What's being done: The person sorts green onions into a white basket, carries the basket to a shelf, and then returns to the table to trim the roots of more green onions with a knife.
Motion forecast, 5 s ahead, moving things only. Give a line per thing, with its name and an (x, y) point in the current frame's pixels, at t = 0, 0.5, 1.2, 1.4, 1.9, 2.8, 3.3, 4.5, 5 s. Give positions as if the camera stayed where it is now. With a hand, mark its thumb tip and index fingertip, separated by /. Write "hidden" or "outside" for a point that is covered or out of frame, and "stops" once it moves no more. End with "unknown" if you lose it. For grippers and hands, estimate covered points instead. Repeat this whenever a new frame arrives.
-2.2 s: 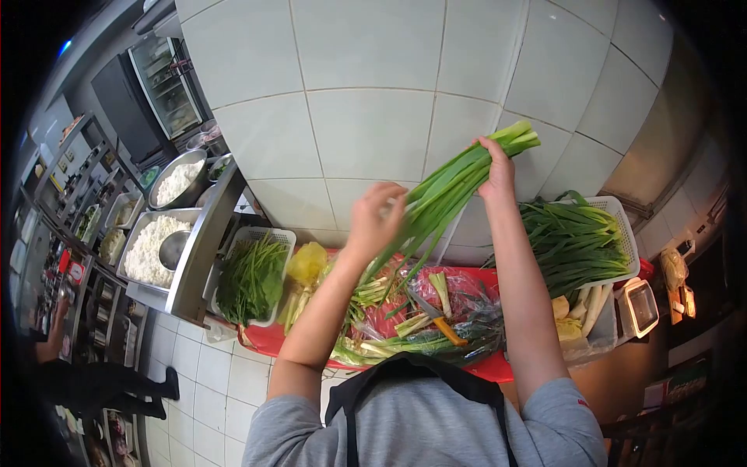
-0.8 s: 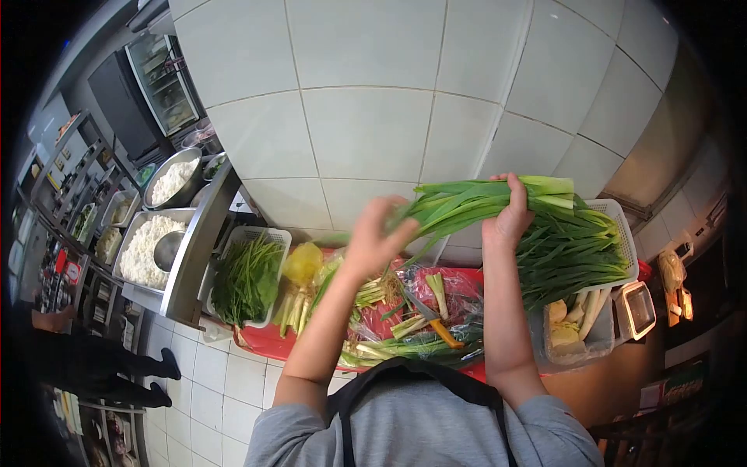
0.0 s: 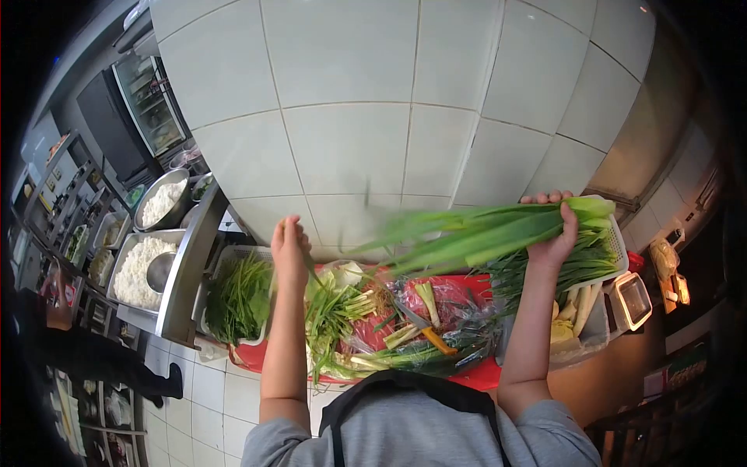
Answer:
bunch of green onions: (490, 231) (490, 249) (467, 270) (476, 273) (468, 256) (392, 275) (402, 237) (569, 196) (559, 214)
single green onion leaf: hidden hidden (431, 215) (399, 180) hidden hidden hidden hidden hidden
left hand: (293, 219)/(299, 219) (438, 266)/(435, 253) (401, 196)/(393, 194) (351, 153)/(344, 154) (370, 291)/(356, 252) (391, 224)/(410, 219) (362, 224)/(425, 248) (560, 213)/(564, 192) (576, 240)/(577, 209)
right hand: (563, 207)/(564, 198) (543, 229)/(539, 212) (485, 242)/(477, 216) (484, 257)/(455, 212) (467, 222)/(464, 212) (394, 221)/(417, 186) (438, 157)/(441, 156) (576, 233)/(589, 224) (607, 309)/(611, 305)

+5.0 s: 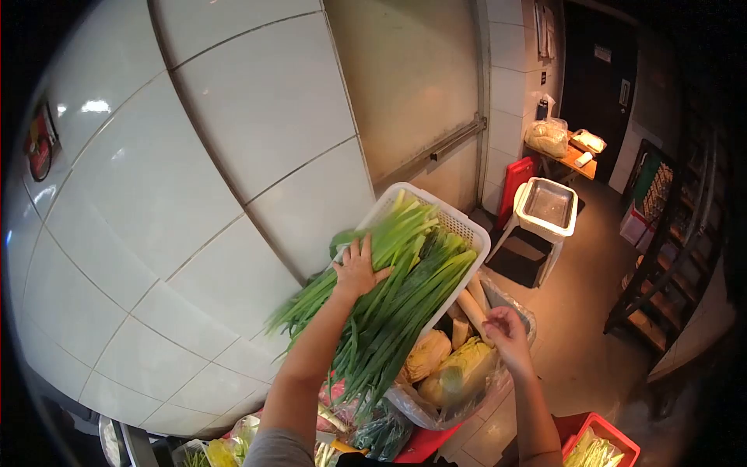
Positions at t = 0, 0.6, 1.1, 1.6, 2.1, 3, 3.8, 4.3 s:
bunch of green onions: (379, 434) (379, 434) (379, 434) (379, 434) outside (381, 463) (348, 432) (327, 444)
left hand: (390, 274)/(366, 236) (356, 247)/(347, 250) (260, 340)/(265, 338) outside outside outside outside (276, 460)/(274, 454)

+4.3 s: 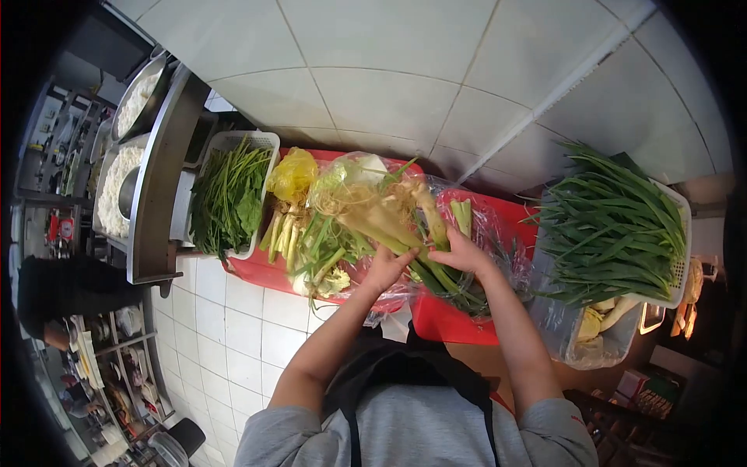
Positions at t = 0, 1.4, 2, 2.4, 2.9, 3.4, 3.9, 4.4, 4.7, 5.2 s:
bunch of green onions: (414, 249) (158, 178) (380, 262) (377, 266) (369, 270) (371, 274) (370, 279) (362, 283) (331, 273) (427, 172)
knife with orange handle: hidden (461, 255) (500, 247) (429, 250) (409, 281) (394, 274) (395, 275) (390, 274) (396, 284) (341, 439)
left hand: (417, 252)/(415, 240) (232, 245)/(215, 165) (394, 269)/(373, 236) (392, 275)/(370, 252) (387, 275)/(367, 262) (383, 279)/(366, 266) (386, 275)/(368, 267) (377, 278)/(358, 268) (338, 256)/(333, 231) (400, 16)/(443, 48)
right hand: (430, 257)/(431, 221) (469, 276)/(473, 263) (484, 265)/(484, 269) (428, 265)/(438, 260) (414, 294)/(431, 293) (397, 282)/(412, 284) (398, 281)/(412, 282) (397, 281)/(410, 277) (389, 291)/(405, 263) (427, 145)/(420, 91)

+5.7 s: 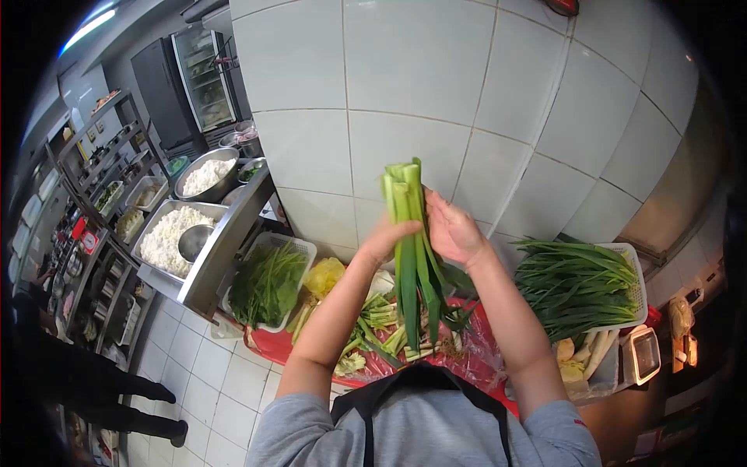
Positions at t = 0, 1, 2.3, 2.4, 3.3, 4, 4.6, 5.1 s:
bunch of green onions: (414, 257) (380, 270) (419, 275) (417, 280) (443, 255) (470, 242) (498, 235) (545, 263)
left hand: (415, 219)/(418, 203) (332, 214)/(358, 194) (435, 213)/(422, 195) (440, 217)/(422, 196) (375, 295)/(375, 281) (419, 287)/(417, 277) (356, 263)/(360, 263) (464, 289)/(450, 226)
right hand: (434, 191)/(404, 186) (397, 235)/(401, 228) (444, 224)/(424, 224) (440, 222)/(420, 220) (488, 212)/(480, 208) (509, 208)/(512, 202) (572, 230)/(563, 220) (557, 244)/(565, 240)

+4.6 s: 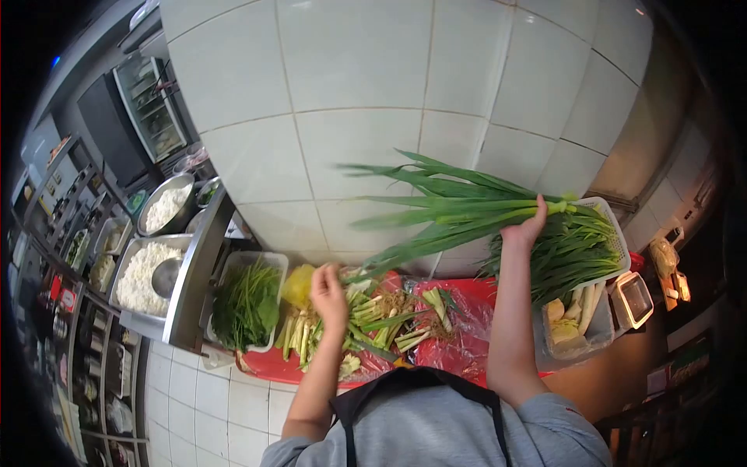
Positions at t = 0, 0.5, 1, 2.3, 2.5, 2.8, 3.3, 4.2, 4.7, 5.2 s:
bunch of green onions: (467, 212) (519, 232) (597, 224) (558, 226) hidden hidden hidden hidden hidden hidden
white plastic basket of green onions: (572, 248) (572, 248) (572, 248) (566, 250) (568, 256) (569, 264) (540, 274) (553, 279) (648, 353) (621, 441)
left hand: (328, 268)/(333, 266) (443, 273)/(416, 213) (584, 247)/(599, 211) (563, 338)/(566, 329) (563, 298)/(560, 299) (565, 285)/(565, 284) (515, 265)/(516, 276) unknown
right hand: (541, 195)/(530, 186) (529, 211)/(536, 206) (612, 216)/(612, 227) (583, 280)/(576, 276) (587, 283)/(580, 279) (592, 297)/(581, 290) (591, 334)/(577, 329) (601, 301)/(597, 304) (667, 378)/(664, 379) outside

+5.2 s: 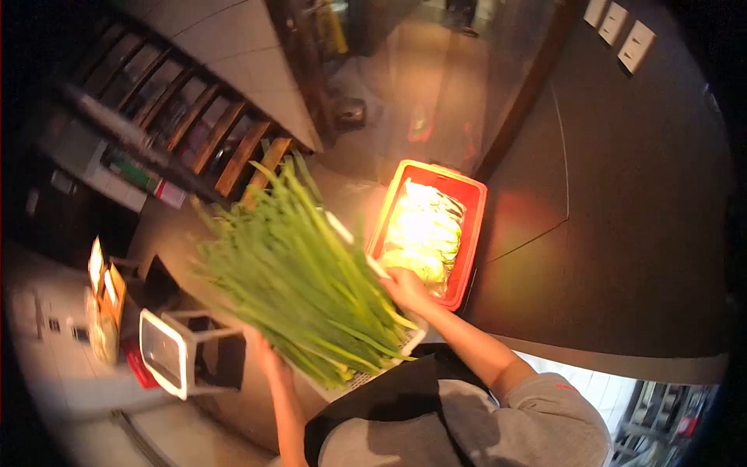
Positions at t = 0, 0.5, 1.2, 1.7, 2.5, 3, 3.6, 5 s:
white plastic basket of green onions: (327, 298) (406, 225) (409, 229) (411, 220) stops
left hand: (266, 334)/(263, 321) (362, 214)/(369, 210) (369, 223)/(367, 219) (406, 188)/(398, 173) (395, 230)/(388, 204) (374, 243)/(375, 221) (377, 243)/(374, 219) (380, 235)/(382, 213)
right hand: (381, 281)/(382, 276) (449, 260)/(448, 255) (441, 272)/(446, 264) (425, 220)/(448, 208) (405, 238)/(428, 226) (382, 289)/(393, 285) (412, 250)/(415, 255) (415, 254)/(437, 255)

